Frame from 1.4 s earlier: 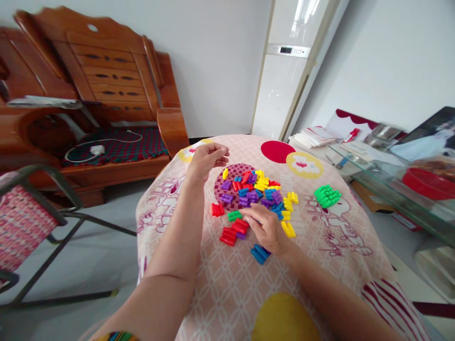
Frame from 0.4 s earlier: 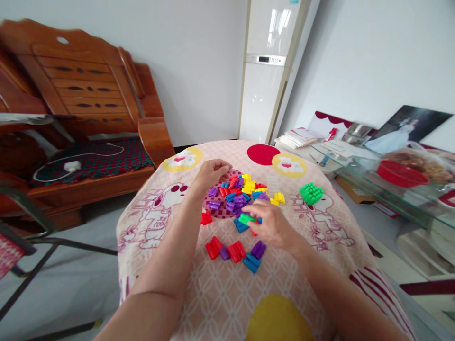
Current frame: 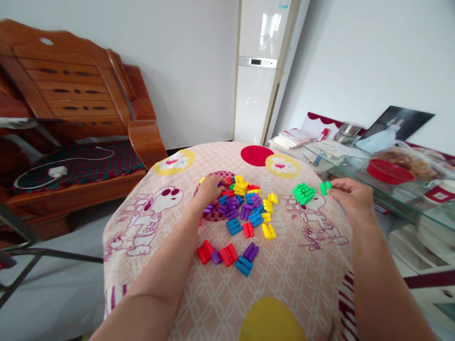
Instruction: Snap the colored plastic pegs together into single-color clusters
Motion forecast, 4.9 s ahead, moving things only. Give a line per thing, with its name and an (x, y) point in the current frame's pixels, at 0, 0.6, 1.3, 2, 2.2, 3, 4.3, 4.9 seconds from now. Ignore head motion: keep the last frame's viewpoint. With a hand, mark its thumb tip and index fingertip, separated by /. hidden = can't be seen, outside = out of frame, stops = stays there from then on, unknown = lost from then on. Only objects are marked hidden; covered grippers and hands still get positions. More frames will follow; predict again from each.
green plastic peg: (326, 188) (322, 194) (314, 197) hidden hidden hidden hidden hidden
green plastic peg: hidden hidden (231, 189) (266, 200) (271, 203) (311, 202) hidden hidden
yellow plastic peg: (269, 230) (269, 230) (269, 230) (269, 230) (269, 230) (269, 230) (259, 244) (259, 245)
left hand: (223, 188)/(228, 186) (232, 191)/(237, 186) (232, 192)/(234, 187) (265, 206)/(268, 199) (271, 211)/(274, 202) (234, 174)/(232, 167) (231, 190)/(238, 186) (223, 190)/(227, 188)
right hand: (325, 189)/(328, 185) (324, 195)/(324, 193) (320, 197)/(316, 193) (270, 203)/(267, 203) (275, 206)/(274, 206) (318, 201)/(314, 202) (237, 218)/(230, 210) (241, 200)/(244, 203)

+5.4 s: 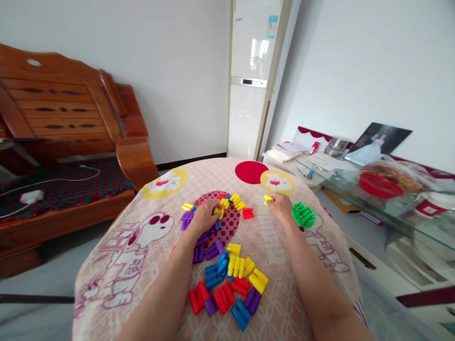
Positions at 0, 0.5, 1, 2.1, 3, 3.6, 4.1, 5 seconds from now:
yellow plastic peg: (218, 210) (219, 209) (219, 208) (255, 200) (258, 202) (258, 202) (258, 202) hidden
yellow plastic peg: hidden hidden hidden hidden hidden (236, 200) (246, 196) (256, 204)
left hand: (219, 213)/(222, 210) (219, 213)/(221, 205) (219, 214)/(222, 200) (249, 203)/(253, 200) (249, 195)/(252, 190) (232, 194)/(237, 188) (247, 200)/(246, 194) (251, 205)/(254, 205)
right hand: (268, 200)/(268, 199) (262, 203)/(265, 203) (264, 202)/(266, 203) (265, 201)/(265, 206) (270, 197)/(267, 207) (269, 198)/(268, 209) (270, 196)/(267, 202) (268, 197)/(267, 204)

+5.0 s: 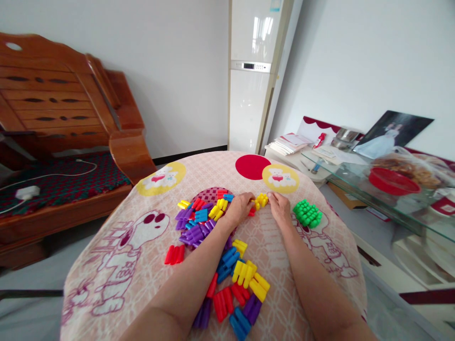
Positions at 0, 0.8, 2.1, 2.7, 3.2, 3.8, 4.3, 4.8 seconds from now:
yellow plastic peg: (222, 204) (222, 204) (255, 203) (256, 203) hidden hidden hidden hidden
yellow plastic peg: (215, 213) (215, 213) (215, 213) (215, 213) (217, 214) (257, 200) (268, 200) hidden
left hand: (252, 203)/(255, 202) (247, 201)/(251, 195) (255, 208)/(257, 203) (250, 204)/(252, 199) (215, 212)/(220, 209) (253, 202)/(257, 197) (251, 200)/(259, 192) (196, 190)/(197, 185)
right hand: (270, 194)/(269, 202) (271, 194)/(267, 200) (270, 194)/(267, 200) (269, 195)/(267, 201) (269, 194)/(268, 201) (263, 191)/(261, 198) (270, 198)/(268, 195) (271, 205)/(267, 196)

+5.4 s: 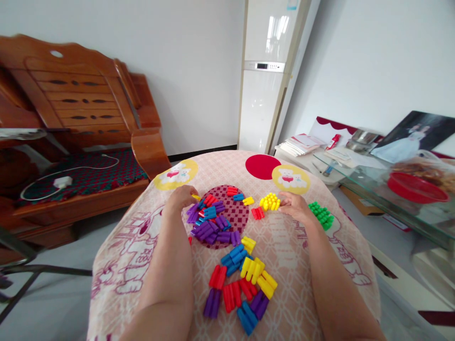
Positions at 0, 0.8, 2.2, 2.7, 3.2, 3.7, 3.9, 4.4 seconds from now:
yellow plastic peg: (196, 197) (258, 192) (257, 192) (260, 193) hidden hidden hidden hidden
yellow plastic peg: (248, 201) hidden hidden hidden hidden (250, 199) (252, 196) (261, 196)
left hand: (195, 201)/(197, 197) (257, 195)/(260, 190) (254, 197)/(256, 192) (258, 195)/(259, 192) (253, 193)/(258, 191) (245, 202)/(251, 198) (249, 199)/(253, 194) (254, 198)/(263, 188)
right hand: (280, 209)/(277, 194) (282, 194)/(279, 191) stops

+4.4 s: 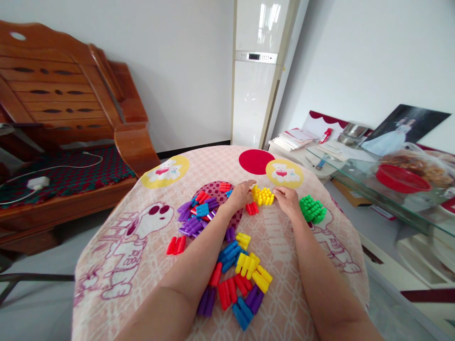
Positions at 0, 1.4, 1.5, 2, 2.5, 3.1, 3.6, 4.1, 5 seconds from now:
yellow plastic peg: (243, 240) (244, 239) (245, 239) (270, 201) hidden hidden hidden hidden hidden
yellow plastic peg: (242, 264) (242, 264) (242, 264) (242, 264) (242, 264) (243, 265) (253, 207) (255, 213) (253, 214)
red plastic peg: (252, 208) (252, 208) (252, 208) (252, 208) (253, 208) (226, 209) stops
left hand: (248, 193)/(256, 183) (164, 145)/(162, 135) (161, 144)/(160, 134) (157, 146)/(157, 132) (150, 146)/(151, 130) (146, 145)/(149, 130) (151, 144)/(154, 129) (153, 144)/(155, 130) (160, 144)/(161, 131)
right hand: (275, 192)/(271, 193) (246, 243)/(241, 240) (247, 243)/(242, 240) (272, 204)/(273, 197) (262, 210)/(262, 211) (244, 279)/(252, 263) (257, 213)/(258, 214) (263, 213)/(264, 216) (252, 215)/(256, 210)

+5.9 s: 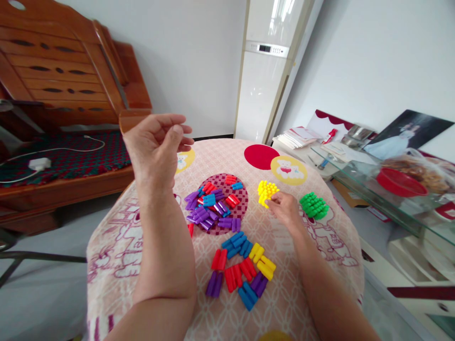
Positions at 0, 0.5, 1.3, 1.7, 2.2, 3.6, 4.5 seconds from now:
yellow plastic peg: (257, 253) (257, 253) (262, 254) (270, 220) (283, 185) hidden hidden
yellow plastic peg: (266, 267) (266, 267) (266, 267) (266, 267) (266, 267) (271, 258) (281, 195)
right hand: (267, 202)/(267, 203) (266, 199)/(268, 202) (261, 256)/(268, 252) (272, 220)/(274, 223) (284, 184)/(284, 184) (273, 253)/(271, 254) (285, 196)/(281, 188)

